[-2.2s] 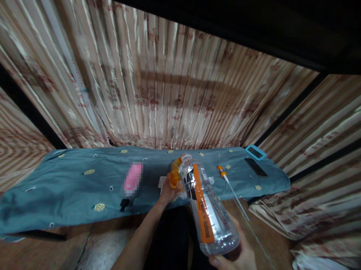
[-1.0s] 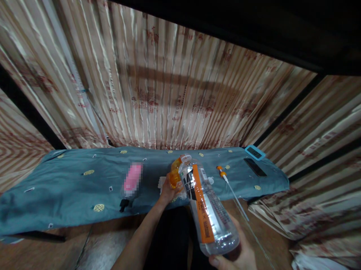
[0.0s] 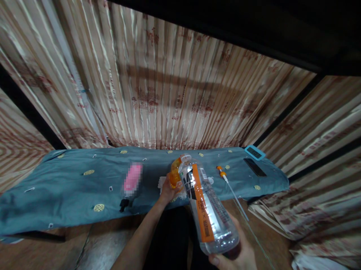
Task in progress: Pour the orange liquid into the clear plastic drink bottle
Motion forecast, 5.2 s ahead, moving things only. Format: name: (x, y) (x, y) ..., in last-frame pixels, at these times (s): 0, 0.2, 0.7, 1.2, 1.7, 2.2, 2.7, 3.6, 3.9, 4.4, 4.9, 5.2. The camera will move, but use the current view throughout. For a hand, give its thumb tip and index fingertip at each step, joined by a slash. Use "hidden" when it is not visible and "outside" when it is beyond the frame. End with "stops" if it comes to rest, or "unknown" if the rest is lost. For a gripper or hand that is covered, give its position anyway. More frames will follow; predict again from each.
left hand: (181, 185)/(176, 177) (181, 185)/(176, 176) (181, 185)/(176, 176) (181, 185)/(176, 176) (181, 185)/(176, 177) (181, 185)/(176, 177) (181, 185)/(176, 176) (183, 186)/(174, 169) (183, 183)/(173, 164) (184, 178)/(177, 166) stops

